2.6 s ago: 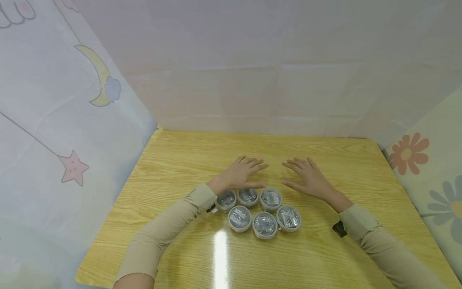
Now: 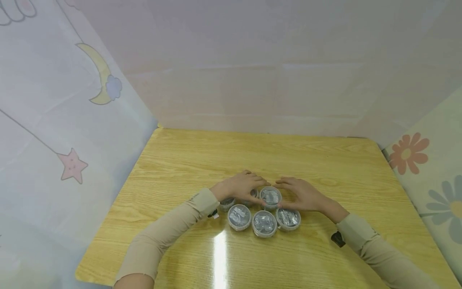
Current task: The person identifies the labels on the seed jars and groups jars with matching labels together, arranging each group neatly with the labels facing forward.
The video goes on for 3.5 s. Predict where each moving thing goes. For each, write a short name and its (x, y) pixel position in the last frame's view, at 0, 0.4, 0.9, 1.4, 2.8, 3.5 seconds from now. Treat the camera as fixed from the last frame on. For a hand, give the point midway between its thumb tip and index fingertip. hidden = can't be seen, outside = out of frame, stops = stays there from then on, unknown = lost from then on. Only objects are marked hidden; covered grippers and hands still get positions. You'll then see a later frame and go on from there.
clear lidded seed jar with green label: (271, 197) (271, 198) (271, 196) (270, 192) (267, 180) (266, 174)
right hand: (281, 197) (280, 198) (280, 195) (279, 191) (276, 179) (275, 174)

